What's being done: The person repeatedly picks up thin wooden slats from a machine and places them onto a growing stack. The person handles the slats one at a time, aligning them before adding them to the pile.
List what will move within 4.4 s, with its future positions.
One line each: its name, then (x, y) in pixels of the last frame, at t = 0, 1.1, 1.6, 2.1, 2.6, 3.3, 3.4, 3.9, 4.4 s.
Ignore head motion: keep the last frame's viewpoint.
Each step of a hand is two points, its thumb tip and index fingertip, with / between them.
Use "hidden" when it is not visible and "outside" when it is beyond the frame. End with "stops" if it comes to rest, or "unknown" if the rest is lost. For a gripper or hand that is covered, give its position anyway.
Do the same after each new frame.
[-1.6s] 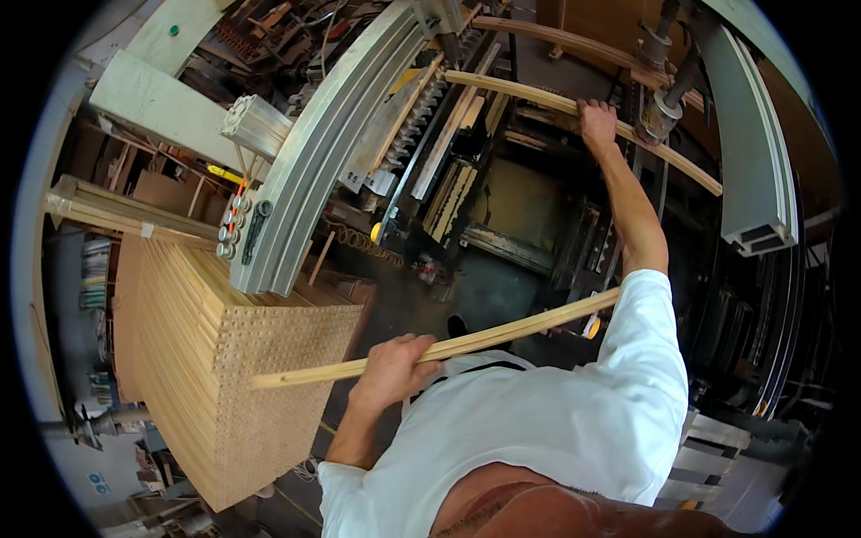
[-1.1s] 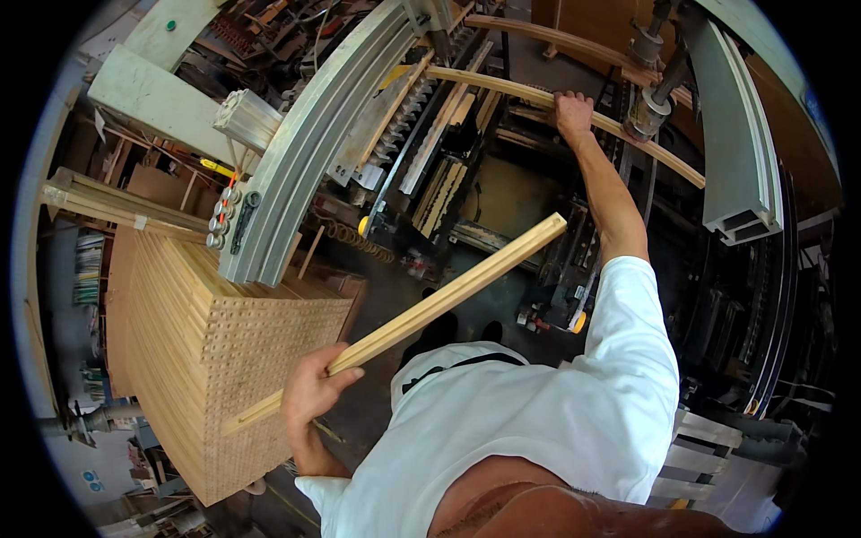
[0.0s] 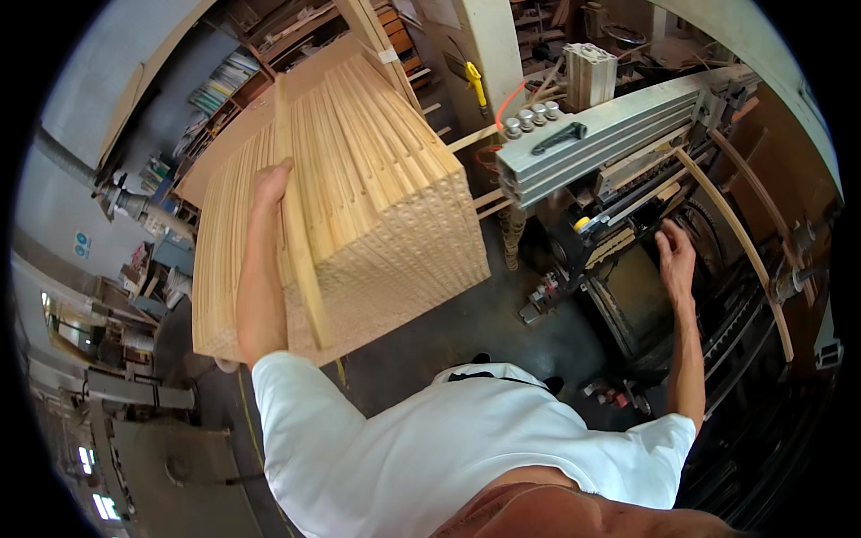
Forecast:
grooved wooden slat: (751, 246) (751, 246) (751, 246) (751, 246) (741, 239) (635, 323) (627, 322) (626, 340) (601, 321)
grooved wooden slat: hidden hidden outside outside outside (736, 278) (734, 267) (740, 245) (742, 246)
left hand: (288, 160)/(289, 170) (570, 174)/(586, 143) (599, 430)/(610, 422) (655, 344)/(661, 333) (733, 266)/(747, 242) (635, 373)/(642, 362) (628, 371)/(635, 358) (614, 364)/(612, 346) (537, 349)/(537, 322)
right hand: (661, 234)/(665, 221) outside outside unknown

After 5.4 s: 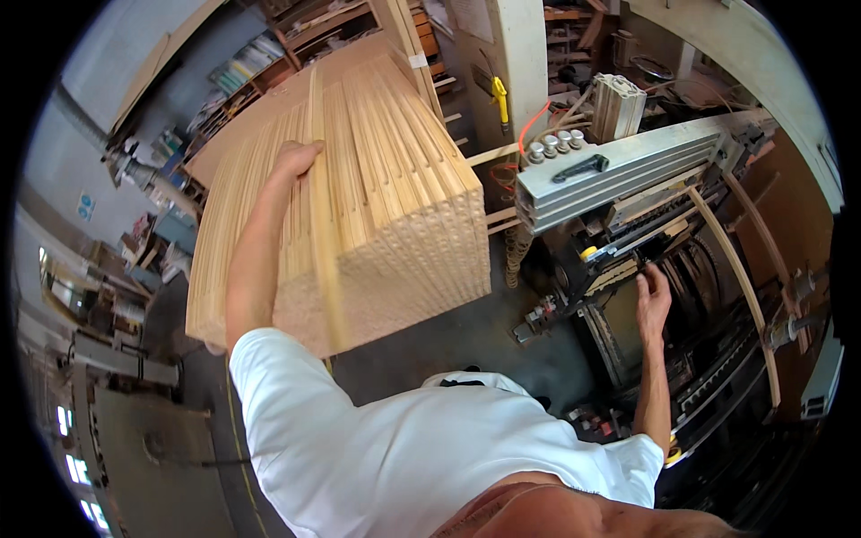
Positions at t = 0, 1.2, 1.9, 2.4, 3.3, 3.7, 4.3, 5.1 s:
grooved wooden slat: (747, 285) (747, 285) (747, 285) (747, 285) (747, 285) (727, 301) (618, 362) (575, 338)
grooved wooden slat: hidden hidden hidden outside outside (688, 498) (740, 310) (746, 291)
left hand: (320, 144)/(314, 159) (416, 207)/(415, 163) (514, 482)/(522, 482) (507, 497)/(516, 493) (723, 328)/(736, 308) (723, 330)/(730, 316) (612, 404)/(619, 389) (530, 362)/(528, 342)
right hand: (642, 277)/(649, 265) (580, 499)/(594, 489) outside outside outside (688, 507)/(715, 487) (730, 291)/(731, 279) (734, 273)/(735, 266)

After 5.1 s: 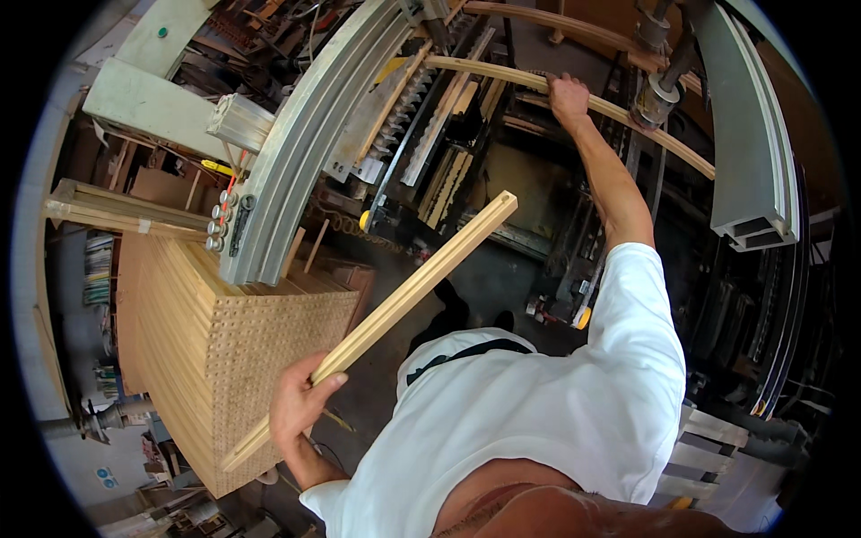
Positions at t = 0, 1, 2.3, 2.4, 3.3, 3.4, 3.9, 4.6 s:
grooved wooden slat: (370, 330) (183, 379) hidden hidden hidden hidden hidden hidden
grooved wooden slat: (579, 97) (573, 106) (573, 106) (573, 106) (573, 106) (573, 106) (573, 106) (532, 197)
grooved wooden slat: hidden hidden hidden hidden outside outside outside (659, 270)
left hand: (343, 380)/(335, 364) (152, 341)/(160, 350) (217, 328)/(195, 304) (229, 342)/(202, 315) (486, 435)/(498, 420) (483, 423)/(493, 404) (574, 219)/(574, 196) (575, 242)/(577, 221)
right hand: (555, 88)/(552, 80) (425, 194)/(429, 168) (601, 528)/(621, 517) outside outside outside outside (654, 286)/(649, 241)

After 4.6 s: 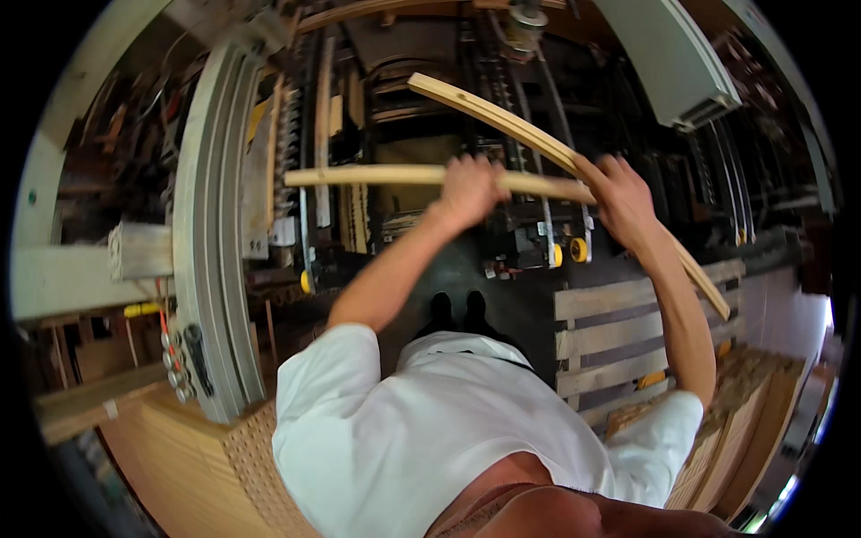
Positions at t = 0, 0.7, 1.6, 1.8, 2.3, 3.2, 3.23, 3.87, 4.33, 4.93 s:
grooved wooden slat: (451, 176) (439, 362) outside outside (228, 491) hidden hidden hidden hidden hidden
grooved wooden slat: (599, 178) (442, 59) (426, 61) (429, 60) (443, 65) (443, 65) (443, 65) (443, 65) (443, 65) (443, 71)
grooved wooden slat: hidden hidden hidden hidden hidden hidden hidden (709, 470) (729, 410) (652, 294)
left hand: (507, 194)/(498, 175) (448, 367)/(427, 357) outside outside (177, 485)/(182, 489) (195, 508)/(168, 492) (245, 518)/(220, 507) (487, 349)/(485, 338) (464, 217)/(455, 199) (455, 88)/(441, 67)
right hand: (604, 194)/(580, 158) (419, 65)/(413, 57) (411, 56)/(404, 52) (390, 63)/(385, 42) (368, 279)/(353, 260) (615, 404)/(620, 386) (634, 403)/(642, 385) (707, 479)/(717, 474) (721, 447)/(737, 435) (653, 311)/(653, 276)

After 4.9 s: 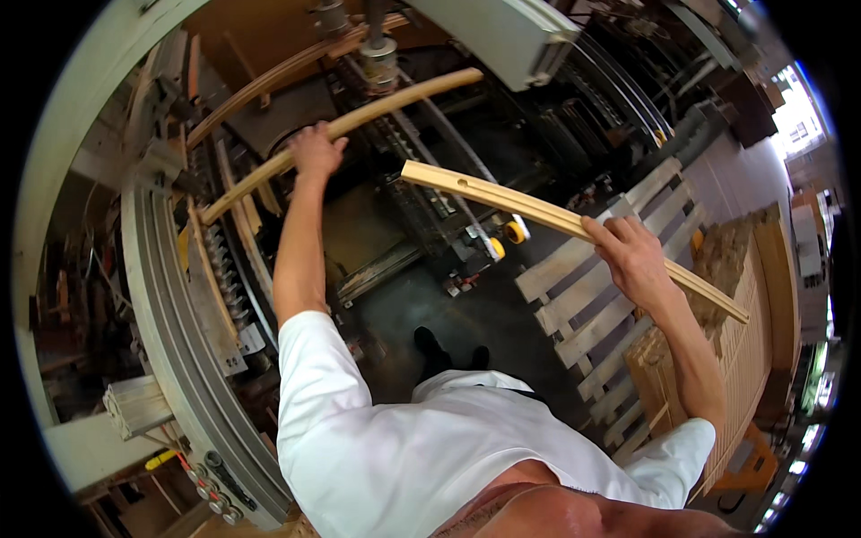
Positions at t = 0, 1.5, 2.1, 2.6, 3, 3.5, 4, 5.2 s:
grooved wooden slat: (330, 132) (438, 405) (433, 496) outside outside outside hidden hidden
grooved wooden slat: (599, 235) (325, 122) (323, 118) (323, 143) stops
left hand: (346, 142)/(327, 128) (458, 394)/(439, 401) (456, 530)/(436, 531) outside outside outside outside (655, 522)/(664, 511)
right hand: (603, 249)/(587, 220) (302, 137)/(295, 133) (298, 133)/(296, 132) (249, 263)/(228, 247) (353, 408)/(323, 396) (460, 398)/(447, 375) (500, 447)/(490, 431) (626, 519)/(632, 510)

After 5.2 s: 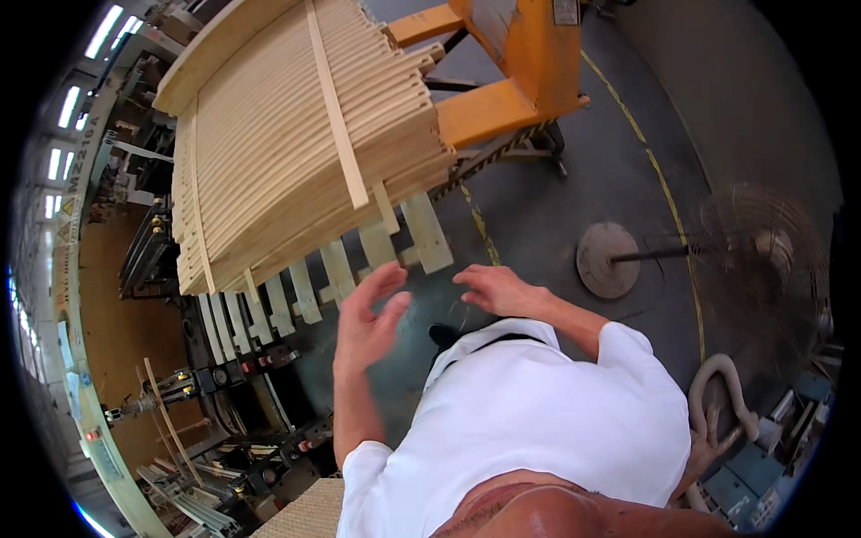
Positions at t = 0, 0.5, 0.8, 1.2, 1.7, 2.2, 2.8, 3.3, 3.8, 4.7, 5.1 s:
bunch of stacked wooden slats: (222, 40) (222, 40) (222, 40) (222, 40) (222, 40) (222, 40) (222, 40) (222, 40) (222, 40) outside (267, 9)
left hand: (401, 295)/(391, 266) (298, 136)/(302, 123) (364, 106)/(353, 95) (461, 72)/(445, 52) (431, 79)/(429, 69) (349, 54)/(335, 45) (321, 44)/(307, 46) (323, 45)/(309, 44) (325, 44)/(310, 42) (315, 41)/(303, 47) (283, 8)/(282, 22)
right hand: (467, 299)/(457, 281) (488, 87)/(482, 82) (438, 14)/(440, 20) outside/(384, 2) outside outside outside outside outside outside outside

